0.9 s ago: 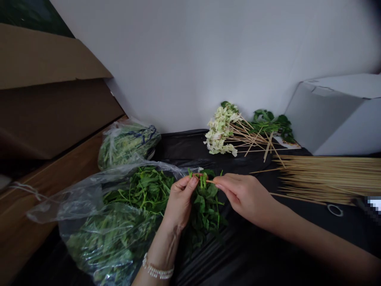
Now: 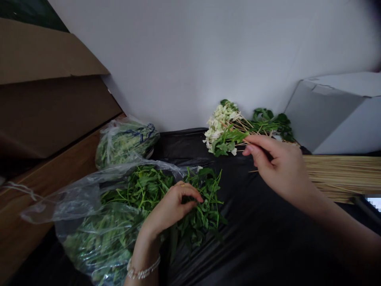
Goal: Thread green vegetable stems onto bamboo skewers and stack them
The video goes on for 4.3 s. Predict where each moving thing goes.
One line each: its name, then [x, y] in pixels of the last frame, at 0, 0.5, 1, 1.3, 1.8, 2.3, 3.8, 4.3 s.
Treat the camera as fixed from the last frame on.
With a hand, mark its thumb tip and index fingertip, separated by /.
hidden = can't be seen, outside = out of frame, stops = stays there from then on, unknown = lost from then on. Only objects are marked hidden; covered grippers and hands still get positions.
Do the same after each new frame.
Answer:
bamboo skewer with greens: [238, 137] [235, 142] [235, 142] [236, 142] [236, 142] [245, 133] [220, 167] [218, 168]
leafy green stem: hidden hidden [205, 205] [201, 217] [203, 227] [202, 227] [191, 181] [196, 182]
left hand: [197, 203]/[205, 204] [190, 177]/[191, 174] [193, 191]/[201, 192] [201, 184]/[195, 192] [195, 215]/[196, 212] [204, 202]/[206, 201] [188, 162]/[186, 159] [193, 167]/[190, 165]
right hand: [251, 147]/[242, 142] [247, 150]/[238, 145] [247, 149]/[238, 145] [248, 150]/[239, 145] [249, 150]/[241, 144] [258, 142]/[248, 137] [234, 169]/[222, 173] [231, 171]/[219, 171]

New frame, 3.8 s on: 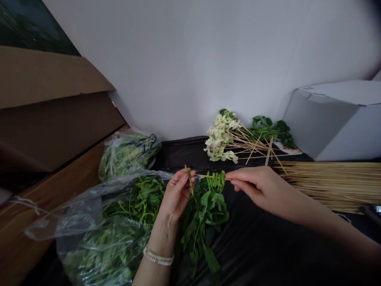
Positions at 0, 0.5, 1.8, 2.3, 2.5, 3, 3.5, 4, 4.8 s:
bamboo skewer with greens: [221, 179] [219, 179] [233, 152] [238, 147] [237, 148] [236, 148] [234, 152] [219, 175] [218, 176]
leafy green stem: hidden hidden hidden hidden [200, 205] [199, 193] [197, 189] [195, 193] [192, 190]
left hand: [189, 174]/[188, 170] [194, 178]/[191, 176] [195, 177]/[195, 178] [202, 197]/[199, 199] [202, 208]/[200, 204] [197, 177]/[198, 179] [199, 180]/[197, 171] [196, 176]/[197, 170] [191, 176]/[185, 164]
right hand: [235, 181]/[223, 185] [233, 182]/[220, 182] [246, 161]/[237, 156] [251, 156]/[241, 148] [251, 158]/[241, 150] [251, 158]/[240, 150] [249, 159]/[237, 153] [234, 179]/[221, 177] [233, 182]/[220, 180]

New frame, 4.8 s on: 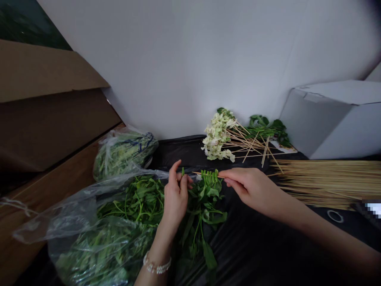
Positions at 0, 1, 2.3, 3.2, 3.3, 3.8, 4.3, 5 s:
bamboo skewer with greens: [215, 175] [214, 175] [214, 176] [214, 177] [214, 177] [214, 177] [213, 180] [227, 158]
leafy green stem: [189, 189] [196, 197] [196, 197] [189, 201] [189, 201] [190, 200] [194, 204] [211, 175]
left hand: [188, 175]/[182, 163] [195, 176]/[193, 172] [191, 175]/[191, 172] [192, 175]/[193, 173] [192, 175]/[194, 174] [193, 176]/[192, 174] [199, 179]/[199, 178] [202, 224]/[200, 216]
right hand: [230, 180]/[217, 178] [228, 181]/[216, 179] [229, 181]/[216, 180] [228, 182]/[215, 181] [228, 183]/[215, 180] [228, 183]/[216, 183] [226, 185]/[214, 186] [241, 164]/[230, 159]

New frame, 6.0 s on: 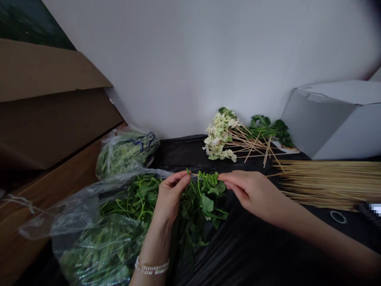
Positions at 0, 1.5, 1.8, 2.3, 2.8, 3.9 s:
bamboo skewer with greens: [215, 177] [206, 170] [207, 168] [235, 108] [269, 132] [268, 136]
left hand: [190, 177]/[187, 173] [179, 170]/[181, 170] [182, 170]/[179, 170] [198, 178]/[197, 175] [200, 178]/[199, 176] [222, 213]/[225, 212]
right hand: [230, 183]/[217, 182] [239, 177]/[232, 177] [245, 178]/[238, 177] [268, 133]/[259, 141] [269, 151]/[266, 149] [241, 173]/[231, 175]

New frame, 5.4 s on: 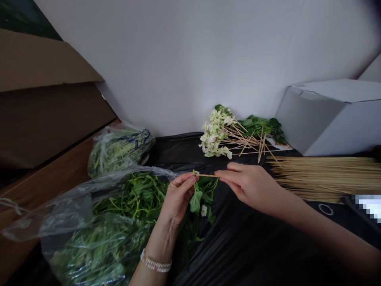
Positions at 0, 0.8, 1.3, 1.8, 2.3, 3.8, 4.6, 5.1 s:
bamboo skewer: [213, 176] [210, 180] [211, 181] [223, 157] [224, 158] [217, 169] [215, 173] [214, 177]
leafy green stem: [195, 195] [202, 203] [205, 204] [211, 175] [209, 177] [205, 183] [203, 191] [203, 194]
leafy green stem: hidden hidden hidden hidden [198, 201] [191, 173] [189, 183] [190, 190]
left hand: [197, 178]/[194, 174] [201, 182]/[199, 180] [204, 182]/[201, 179] [188, 180]/[189, 182] [199, 204]/[198, 202] [186, 176]/[183, 173] [184, 174]/[182, 169] [189, 177]/[187, 172]
right hand: [225, 179]/[215, 177] [222, 183]/[216, 187] [217, 184]/[213, 185] [232, 161]/[227, 163] [232, 162]/[227, 164] [224, 173]/[219, 174] [223, 177]/[217, 179] [222, 179]/[216, 182]

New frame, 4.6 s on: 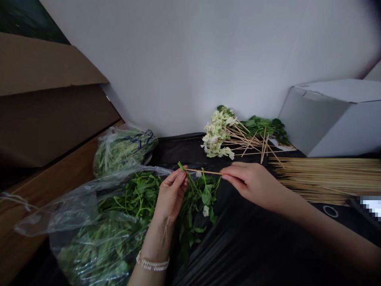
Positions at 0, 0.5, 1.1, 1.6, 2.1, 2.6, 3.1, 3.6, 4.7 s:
bamboo skewer: [217, 173] [216, 176] [221, 166] [224, 161] [222, 162] [221, 166] [217, 174] [216, 175] [219, 170]
leafy green stem: [206, 191] [206, 194] [207, 183] [213, 178] [211, 178] [209, 182] [209, 191] [209, 192] [213, 188]
leafy green stem: [192, 183] [193, 189] [203, 180] [209, 174] [207, 174] [206, 177] [204, 185] [204, 187] [209, 184]
leafy green stem: hidden hidden hidden [193, 189] [193, 189] [199, 191] [193, 193] [188, 195] [202, 187]
left hand: [187, 173]/[185, 169] [191, 177]/[189, 172] [193, 176]/[194, 173] [192, 192]/[192, 190] [196, 180]/[198, 180] [186, 174]/[183, 168] [184, 173]/[181, 169] [185, 174]/[182, 170] [197, 179]/[197, 175]
right hand: [226, 176]/[220, 179] [225, 178]/[218, 182] [228, 170]/[222, 170] [232, 165]/[226, 165] [231, 166]/[225, 166] [229, 170]/[223, 172] [226, 177]/[219, 179] [226, 178]/[219, 180] [226, 173]/[218, 174]

